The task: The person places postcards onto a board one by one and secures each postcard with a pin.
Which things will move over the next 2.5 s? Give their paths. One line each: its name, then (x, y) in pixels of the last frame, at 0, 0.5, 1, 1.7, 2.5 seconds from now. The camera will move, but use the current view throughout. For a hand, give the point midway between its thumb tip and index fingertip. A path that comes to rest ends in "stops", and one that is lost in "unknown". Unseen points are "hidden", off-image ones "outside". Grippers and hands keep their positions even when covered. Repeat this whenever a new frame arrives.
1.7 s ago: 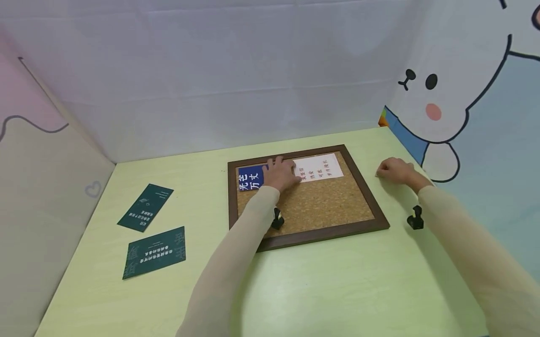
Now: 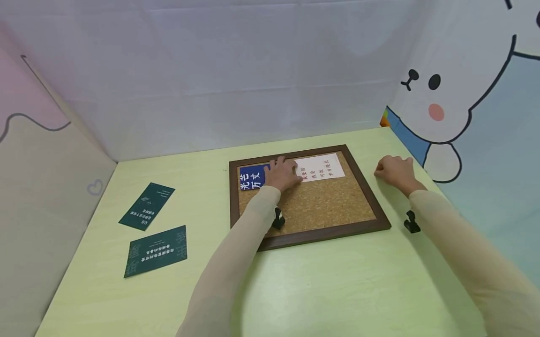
small push pin: hidden hidden hidden (370, 165) (355, 156)
right hand: (376, 173) (379, 174) (382, 175) (370, 164) (354, 155)

